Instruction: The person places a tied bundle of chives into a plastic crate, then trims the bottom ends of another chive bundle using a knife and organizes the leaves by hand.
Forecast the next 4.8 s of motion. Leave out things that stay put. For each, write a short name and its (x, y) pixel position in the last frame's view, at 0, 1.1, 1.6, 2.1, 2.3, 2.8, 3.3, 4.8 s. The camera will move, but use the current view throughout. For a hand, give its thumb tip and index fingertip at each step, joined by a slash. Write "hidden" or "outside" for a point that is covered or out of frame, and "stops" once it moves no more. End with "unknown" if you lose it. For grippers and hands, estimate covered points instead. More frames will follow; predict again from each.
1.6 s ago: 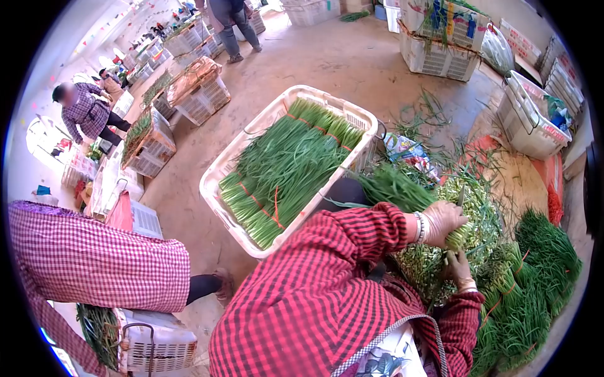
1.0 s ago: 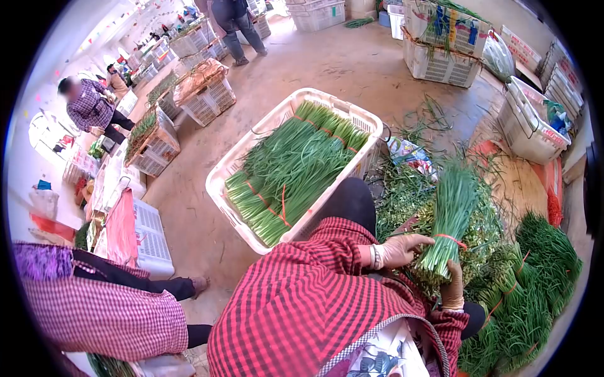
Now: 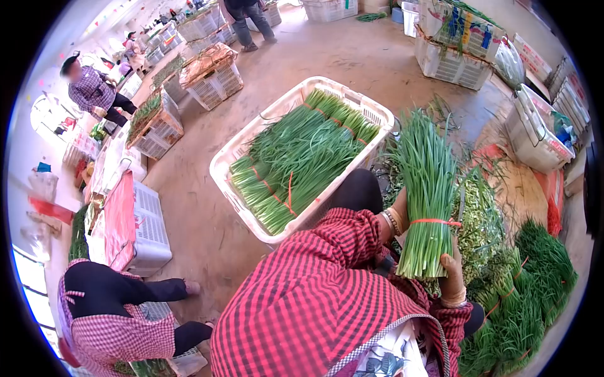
tied bundle of chives: (429, 196) (453, 206) (452, 209) (459, 214) (461, 215) (459, 202) (459, 214) (473, 223)
left hand: (418, 177)/(436, 185) (454, 179)/(455, 180) (453, 186)/(453, 183) (459, 194)/(461, 192) (462, 197)/(463, 195) (460, 188)/(460, 182) (460, 207)/(462, 200) (475, 217)/(475, 202)
right hand: (447, 256)/(438, 233) (489, 213)/(493, 209) (514, 230)/(516, 227) (521, 210)/(524, 200) (508, 210)/(513, 203) (527, 219)/(534, 214) (475, 218)/(480, 216) (453, 233)/(461, 221)

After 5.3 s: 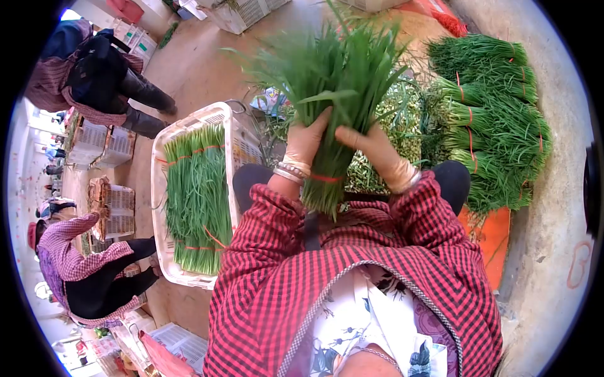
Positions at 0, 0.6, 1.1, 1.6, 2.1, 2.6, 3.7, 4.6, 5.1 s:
tied bundle of chives: (335, 118) (328, 132) (329, 131) (331, 130) (333, 130) (331, 133) (329, 132) (318, 133) (315, 131)
left hand: (326, 109)/(325, 105) (292, 113)/(301, 115) (299, 116)/(302, 115) (303, 118)/(307, 119) (307, 118)/(310, 119) (308, 118)/(310, 116) (308, 119)/(311, 118) (294, 119)/(299, 122) (282, 113)/(297, 110)
right hand: (338, 132)/(338, 112) (399, 112)/(393, 108) (417, 100)/(416, 92) (391, 110)/(392, 104) (377, 109)/(378, 101) (388, 109)/(382, 99) (382, 123)/(378, 104) (408, 110)/(410, 99) (420, 89)/(421, 91)

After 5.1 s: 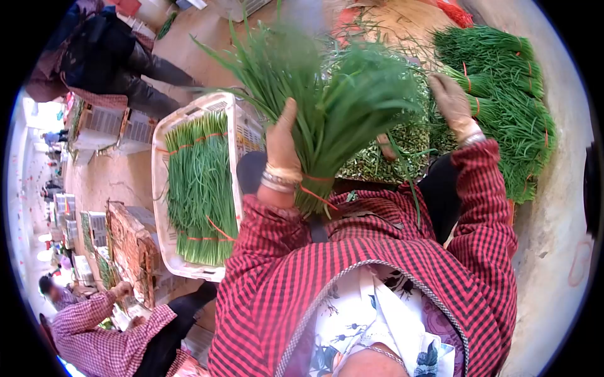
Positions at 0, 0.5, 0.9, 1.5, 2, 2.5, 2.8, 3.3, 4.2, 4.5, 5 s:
tied bundle of chives: (323, 118) (342, 89) (326, 114) (287, 115) (275, 113) (251, 120) (242, 125) (238, 126) (291, 156) (230, 160) (196, 204)
left hand: (289, 99)/(304, 95) (289, 74)/(303, 74) (318, 122)/(346, 128) (297, 120)/(313, 124) (280, 119)/(303, 119) (248, 119)/(276, 110) (232, 129)/(257, 114) (229, 127)/(254, 114) (293, 180)/(309, 169) (234, 191)/(229, 152) (206, 238)/(198, 222)
right hand: (431, 77)/(430, 79) (358, 122)/(342, 122) (345, 131)/(338, 132) (334, 167)/(332, 158) (361, 148)/(360, 143) (365, 194)/(369, 196) (362, 154)/(361, 142) (367, 168)/(362, 162) (292, 166)/(250, 155) (238, 165)/(196, 165) (341, 140)/(326, 124)

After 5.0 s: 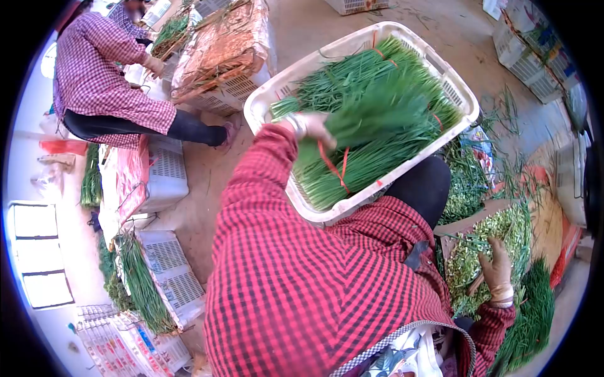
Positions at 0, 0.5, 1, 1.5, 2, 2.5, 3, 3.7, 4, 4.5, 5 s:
tied bundle of chives: (363, 118) (365, 138) (365, 126) (369, 136) (362, 135) stops
left hand: (335, 149)/(337, 125) (340, 159)/(334, 138) (339, 154)/(341, 136) (349, 156)/(335, 141) (367, 137)/(353, 107) (397, 146)/(400, 124) (403, 126)/(400, 120) (308, 99)/(305, 98) (310, 99)/(308, 101) (305, 90)/(304, 93) (440, 267)/(446, 257)
right hand: (483, 256)/(492, 238) (465, 252)/(471, 235) (459, 255)/(464, 240) (455, 253)/(459, 239) (450, 251)/(456, 236) (445, 248)/(449, 234) (447, 241)/(450, 229) (444, 241)/(447, 231) (443, 239)/(446, 229) (444, 244)/(447, 236) (434, 268)/(435, 257)

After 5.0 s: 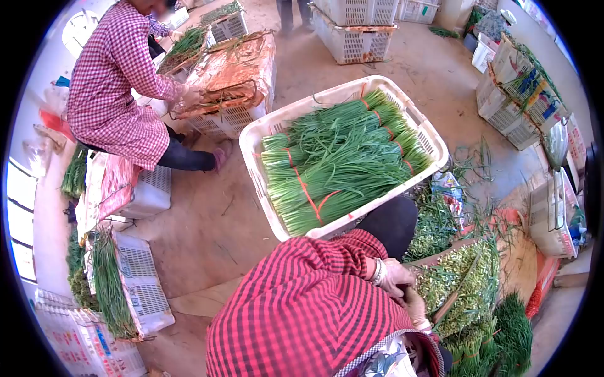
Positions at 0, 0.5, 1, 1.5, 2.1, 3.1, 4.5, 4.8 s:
right hand: (397, 295)/(399, 287) (395, 305)/(392, 300) stops

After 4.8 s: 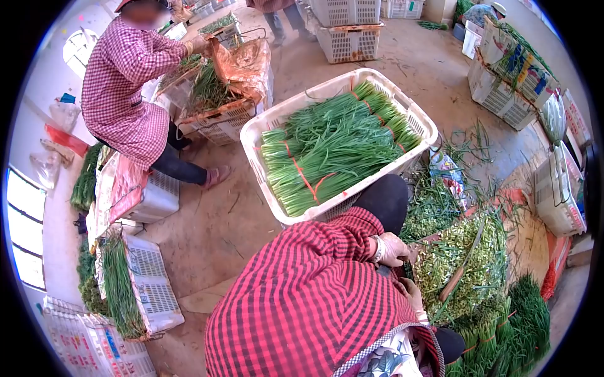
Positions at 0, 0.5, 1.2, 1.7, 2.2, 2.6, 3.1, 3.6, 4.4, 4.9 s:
left hand: (399, 263)/(402, 260) (399, 264)/(402, 261) (399, 263)/(402, 260) (399, 263)/(403, 260) (399, 264)/(401, 261) (400, 264)/(402, 261) (399, 264)/(404, 259) (404, 260)/(420, 239) (398, 265)/(406, 259) (412, 223)/(409, 195)

